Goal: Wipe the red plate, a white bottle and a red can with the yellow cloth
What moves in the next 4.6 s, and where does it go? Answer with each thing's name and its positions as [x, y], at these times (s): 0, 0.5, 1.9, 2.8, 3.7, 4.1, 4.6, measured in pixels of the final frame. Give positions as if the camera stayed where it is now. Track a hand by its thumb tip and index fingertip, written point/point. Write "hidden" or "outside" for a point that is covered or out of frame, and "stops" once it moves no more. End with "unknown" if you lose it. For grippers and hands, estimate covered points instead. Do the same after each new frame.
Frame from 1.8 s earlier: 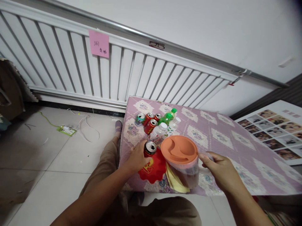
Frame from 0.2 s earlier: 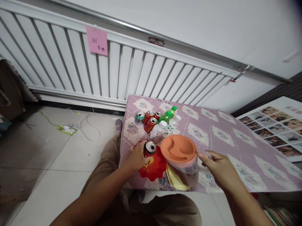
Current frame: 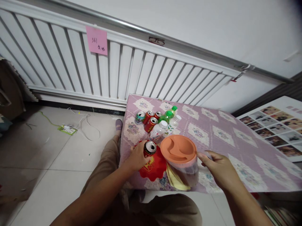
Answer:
right hand: [195, 151]/[205, 163] [194, 153]/[202, 163] [192, 153]/[198, 162] stops

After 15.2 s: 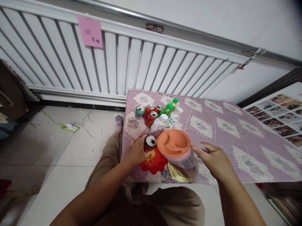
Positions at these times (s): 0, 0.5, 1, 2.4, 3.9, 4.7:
clear pitcher with orange lid: [178, 154] [179, 155] [186, 159] [205, 144] [182, 130] [182, 130]
yellow cloth: [178, 173] [178, 173] [178, 173] [178, 173] [175, 163] [170, 151]
right hand: [190, 146]/[200, 155] [193, 146]/[201, 156] [204, 150]/[212, 162] [232, 143]/[225, 152] [182, 161]/[184, 156] [176, 161]/[176, 145]

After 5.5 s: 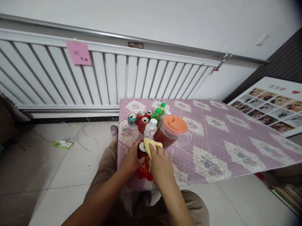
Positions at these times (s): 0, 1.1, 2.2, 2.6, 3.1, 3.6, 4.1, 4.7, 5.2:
yellow cloth: [152, 148] [147, 157] [151, 156] [151, 155] [151, 156] [149, 162] [149, 157] [154, 152] [151, 160]
right hand: [152, 158]/[149, 144] [154, 173]/[147, 153] [156, 164]/[153, 150] [154, 163]/[153, 149] [154, 164]/[153, 150] [153, 176]/[147, 158] [153, 171]/[145, 157] [157, 163]/[153, 148] [153, 175]/[148, 157]

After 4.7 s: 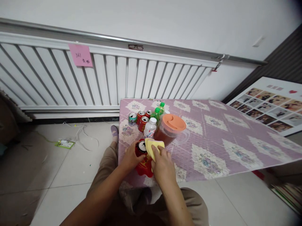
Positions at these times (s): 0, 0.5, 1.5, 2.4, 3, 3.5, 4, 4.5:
yellow cloth: [153, 148] [151, 156] [151, 156] [148, 160] [156, 152] [158, 146] [152, 151] [146, 164]
right hand: [156, 159]/[152, 145] [153, 170]/[148, 153] [154, 170]/[149, 154] [153, 174]/[145, 159] [162, 164]/[156, 149] [161, 157]/[157, 142] [154, 163]/[149, 148] [153, 179]/[144, 161]

